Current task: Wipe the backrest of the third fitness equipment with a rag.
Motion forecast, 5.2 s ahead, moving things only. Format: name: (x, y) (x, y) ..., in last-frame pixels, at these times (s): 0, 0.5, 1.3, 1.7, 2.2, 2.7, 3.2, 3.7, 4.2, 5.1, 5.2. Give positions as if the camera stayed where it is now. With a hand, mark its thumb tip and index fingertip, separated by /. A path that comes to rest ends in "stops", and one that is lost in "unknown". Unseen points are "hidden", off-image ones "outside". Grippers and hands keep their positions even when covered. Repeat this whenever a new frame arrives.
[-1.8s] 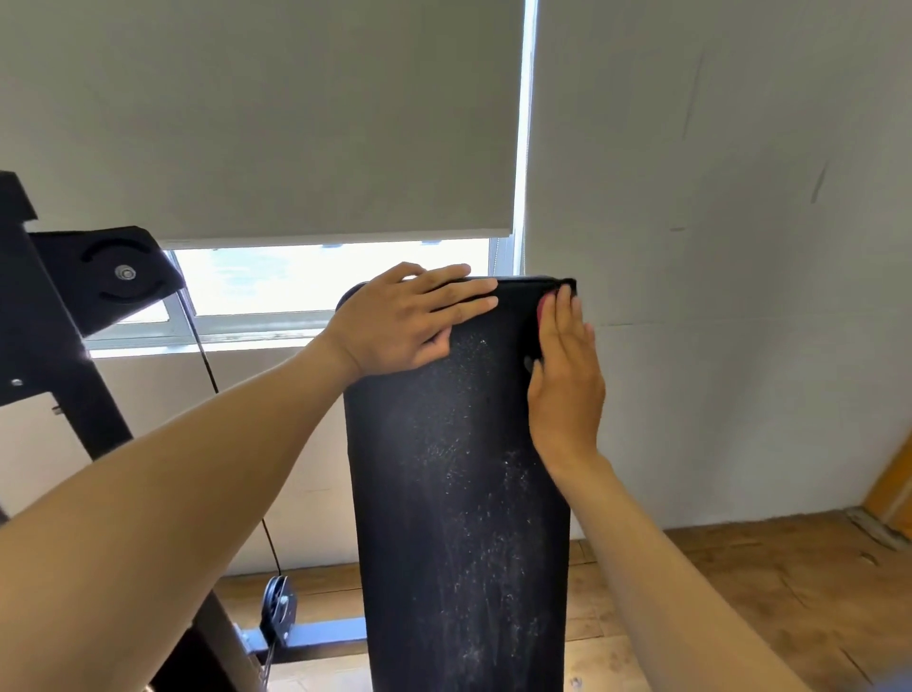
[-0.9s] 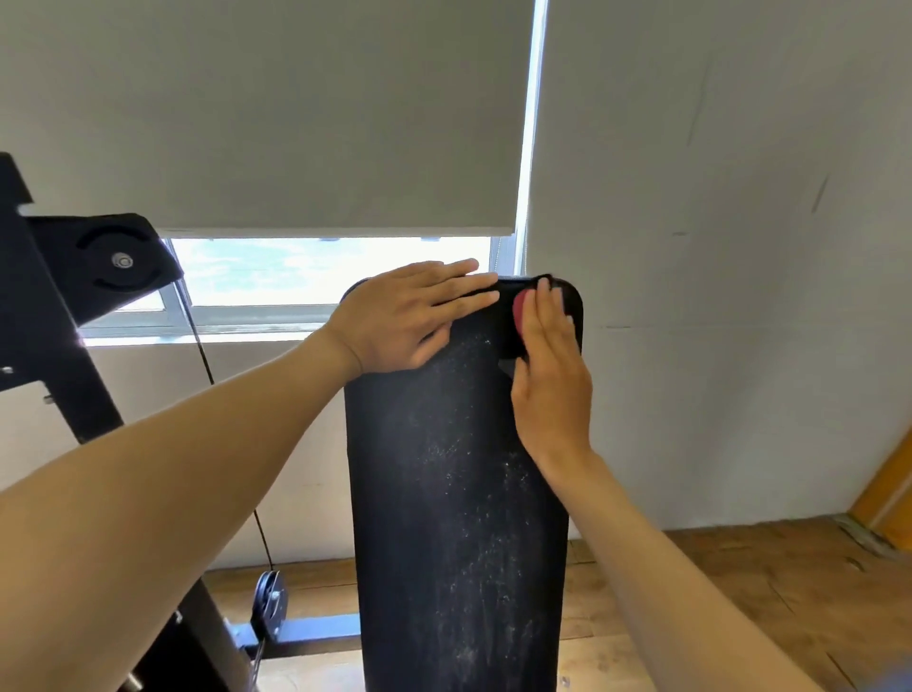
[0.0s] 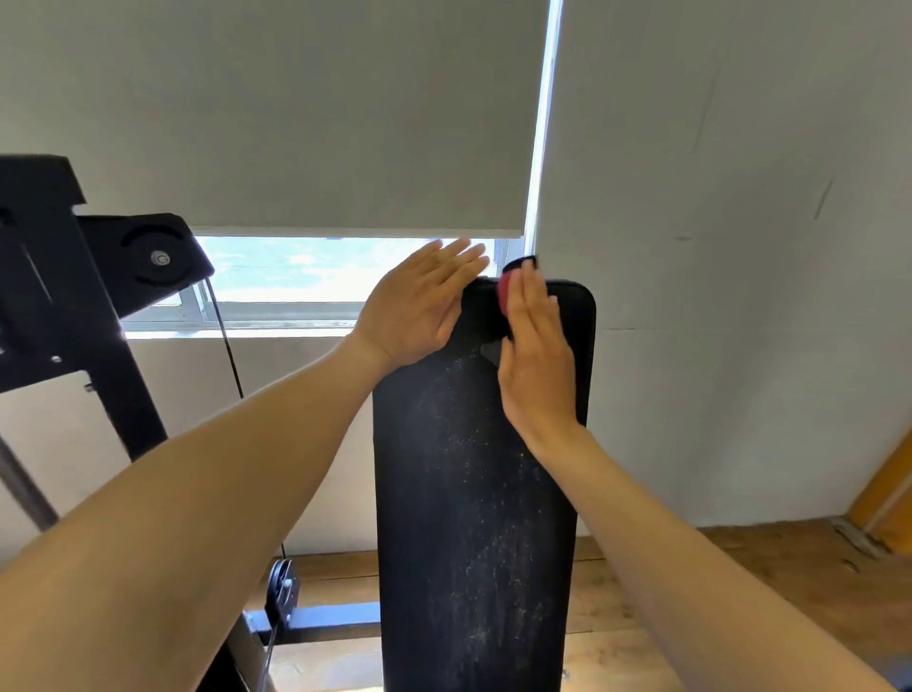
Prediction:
black and pink rag: (504, 302) (440, 311) (380, 310) (379, 337) (434, 317) (542, 299) (418, 343) (405, 330) (559, 334) (518, 343) (517, 332)
left hand: (454, 292)/(476, 257) (427, 397)/(418, 273) (408, 404)/(378, 276) (407, 401)/(367, 277) (405, 408)/(414, 283) (417, 418)/(416, 283) (420, 422)/(418, 286) (401, 404)/(393, 279) (402, 406)/(394, 281) (470, 295)/(497, 255) (469, 298)/(503, 262)
right hand: (519, 337)/(524, 273) (454, 339)/(461, 268) (387, 344)/(396, 272) (390, 378)/(391, 304) (460, 344)/(441, 273) (553, 334)/(583, 271) (421, 359)/(432, 297) (403, 388)/(397, 315) (579, 389)/(572, 321) (526, 372)/(536, 312) (531, 356)/(540, 299)

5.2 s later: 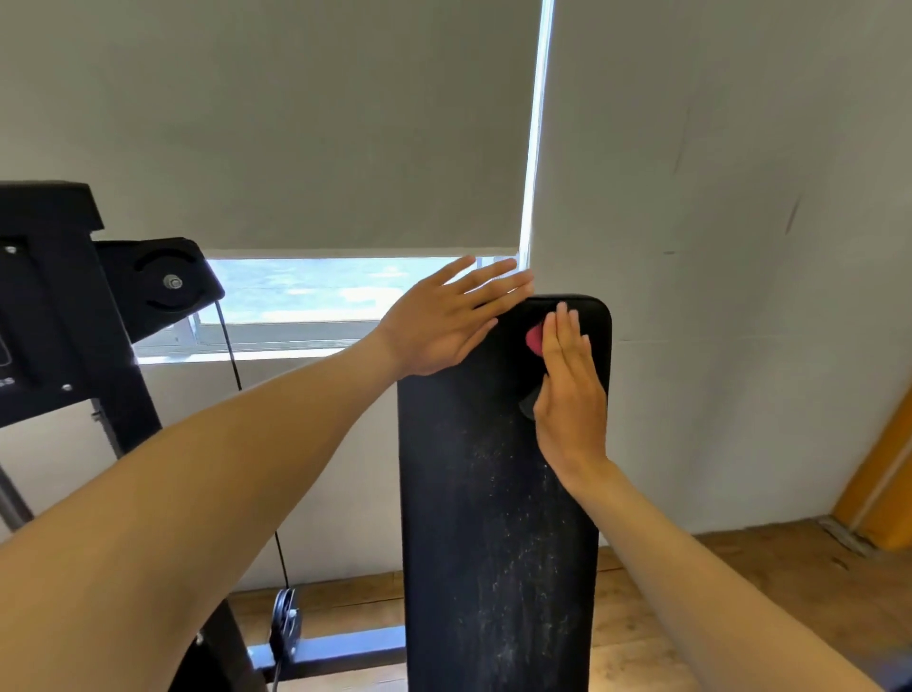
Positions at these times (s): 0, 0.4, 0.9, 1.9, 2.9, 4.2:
black and pink rag: (537, 347) (519, 380) (514, 420) (501, 439) (512, 382) (485, 383)
left hand: (492, 315)/(524, 280) (497, 296)/(507, 250) (498, 308)/(515, 272) (495, 307)/(496, 288) (494, 306)/(488, 287) (498, 318)/(526, 280)
right hand: (551, 369)/(560, 314) (523, 408)/(537, 352) (521, 444)/(536, 392) (516, 445)/(519, 401) (516, 409)/(521, 363) (492, 413)/(503, 358)

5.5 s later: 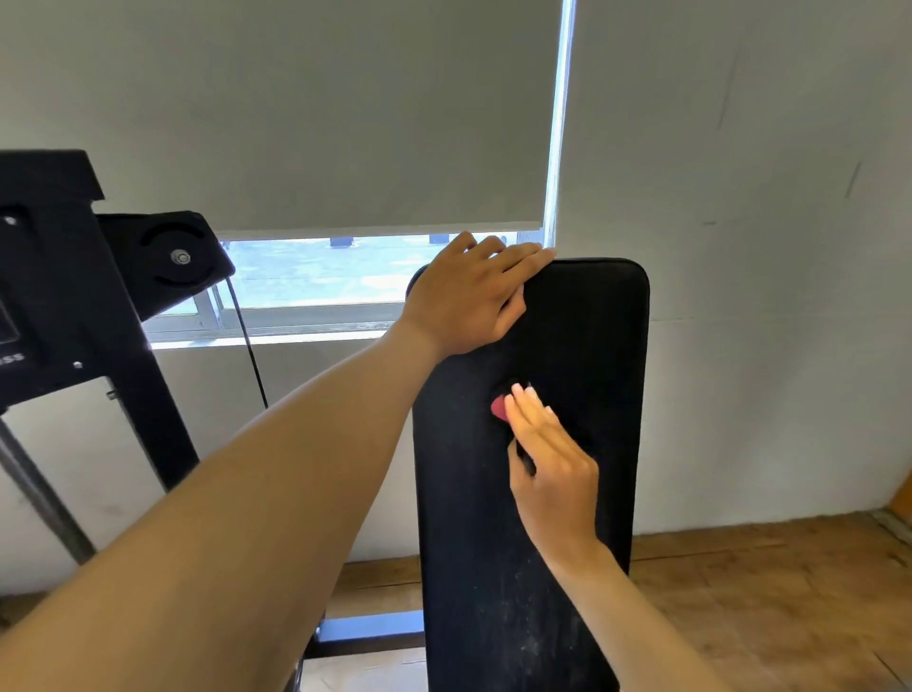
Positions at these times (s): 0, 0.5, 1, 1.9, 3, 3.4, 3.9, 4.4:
black and pink rag: (502, 412) (518, 443) (578, 450) (578, 420) (531, 352) (517, 337) (480, 380) (449, 406)
right hand: (513, 436)/(517, 396) (528, 460)/(533, 421) (580, 481)/(588, 437) (577, 463)/(585, 410) (532, 396)/(541, 339) (526, 374)/(527, 324) (490, 416)/(489, 369) (458, 438)/(456, 399)

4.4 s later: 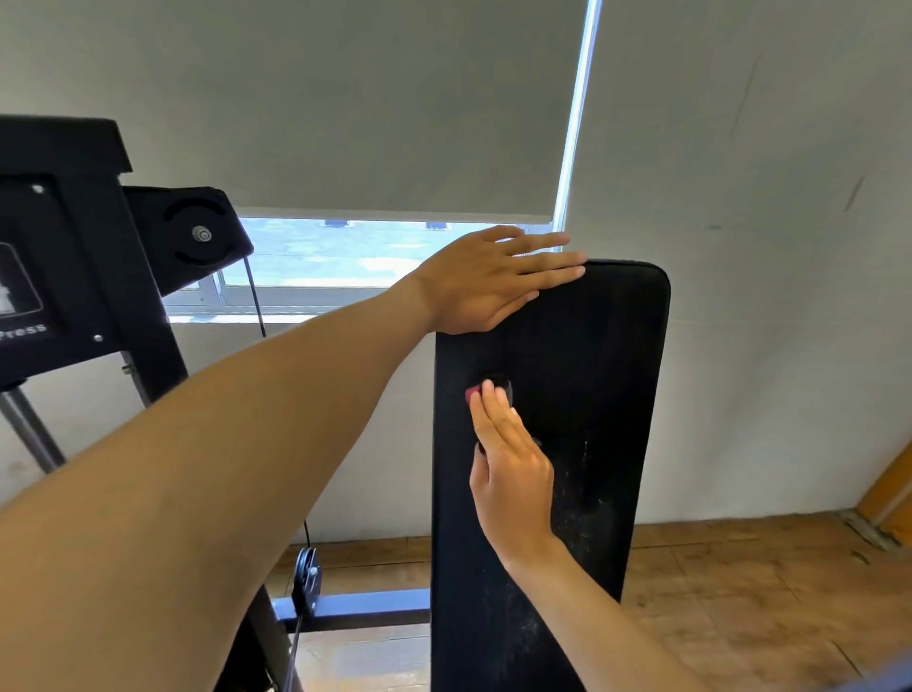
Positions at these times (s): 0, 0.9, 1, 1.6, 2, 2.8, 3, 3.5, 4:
black and pink rag: (472, 398) (432, 417) (437, 443) (505, 469) (513, 434) (543, 453) (538, 414) (576, 420) (603, 429)
left hand: (537, 287)/(580, 261) (533, 280)/(572, 256) (535, 283)/(575, 258) (536, 313)/(564, 262) (527, 308)/(564, 265) (535, 331)/(578, 306) (537, 329)/(576, 303) (557, 346)/(572, 312) (582, 376)/(607, 341)
right hand: (479, 429)/(479, 392) (455, 461)/(434, 416) (456, 478)/(443, 435) (514, 477)/(519, 438) (505, 462)/(501, 426) (551, 476)/(554, 438) (552, 439)/(551, 396) (590, 455)/(588, 402) (607, 463)/(613, 422)

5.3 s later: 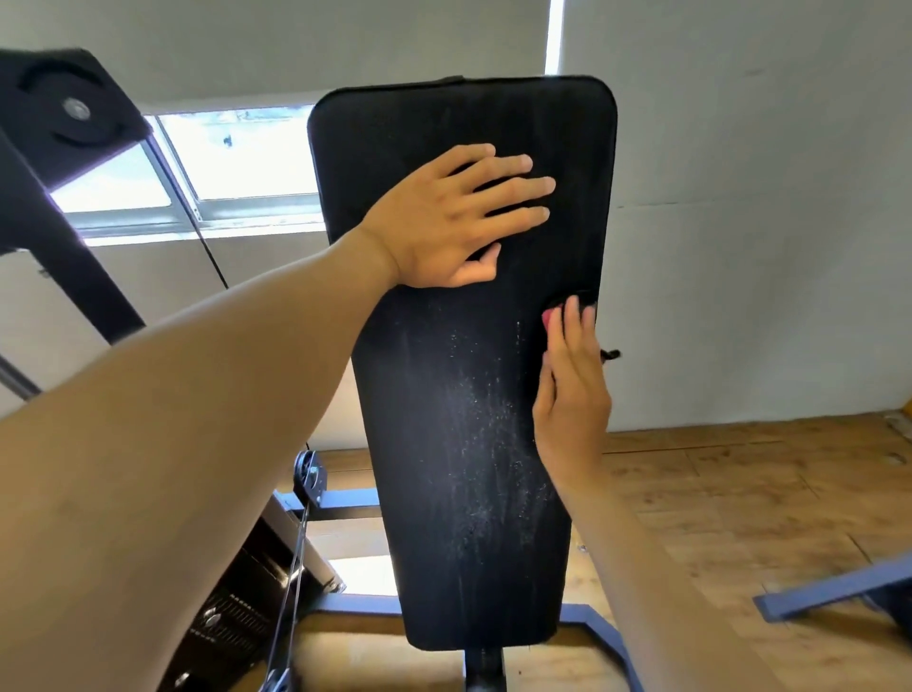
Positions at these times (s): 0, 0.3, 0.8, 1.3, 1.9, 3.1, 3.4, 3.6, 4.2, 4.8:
black and pink rag: (549, 324) (538, 402) (539, 415) (514, 372) (494, 331) (525, 399) (520, 488) (545, 422) (509, 373) (500, 331)
left hand: (500, 233)/(537, 189) (501, 232)/(536, 190) (499, 229)/(536, 189) (501, 228)/(538, 185) (500, 232)/(535, 187) (497, 237)/(531, 193) (503, 264)/(549, 229) (503, 259)/(547, 226) (484, 268)/(535, 238) (444, 277)/(492, 245)
right hand: (552, 359)/(557, 312) (548, 438)/(548, 389) (550, 452)/(550, 404) (530, 403)/(523, 363) (510, 363)/(504, 323) (530, 432)/(530, 394) (526, 520)/(523, 479) (543, 451)/(549, 414) (507, 404)/(517, 365) (506, 355)/(510, 321)

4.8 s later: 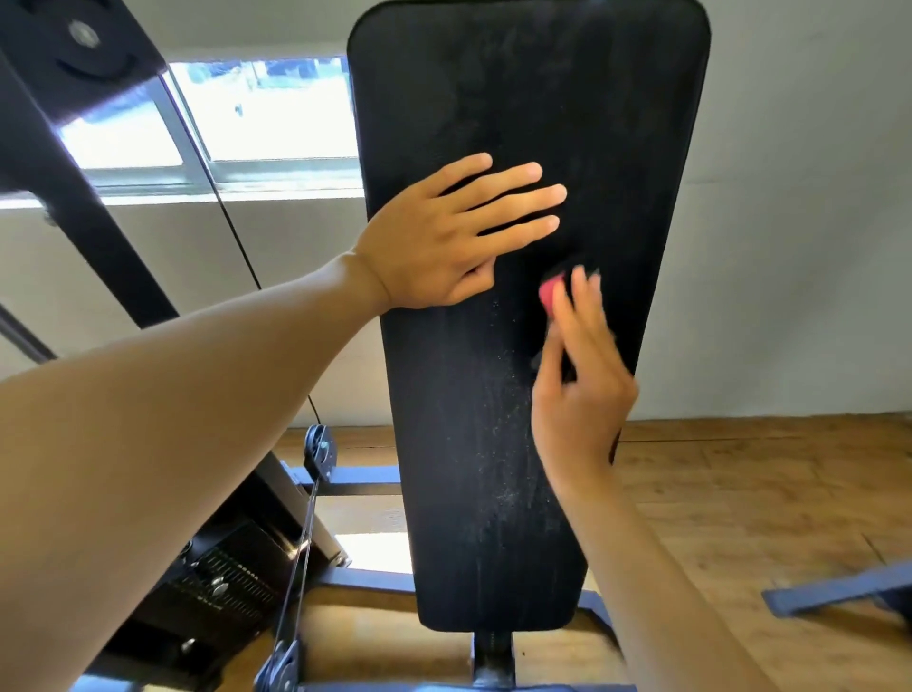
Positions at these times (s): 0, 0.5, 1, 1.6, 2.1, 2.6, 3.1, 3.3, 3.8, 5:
black and pink rag: (550, 298) (543, 361) (539, 358) (544, 285) (538, 275) (534, 298) (532, 333) (542, 290) (541, 275) (528, 353)
right hand: (555, 326)/(563, 288) (545, 387)/(551, 352) (533, 397)/(543, 334) (551, 299)/(558, 261) (548, 282)/(557, 246) (552, 309)/(552, 266) (556, 339)/(549, 298) (562, 291)/(561, 256) (548, 266)/(560, 236) (551, 371)/(541, 330)

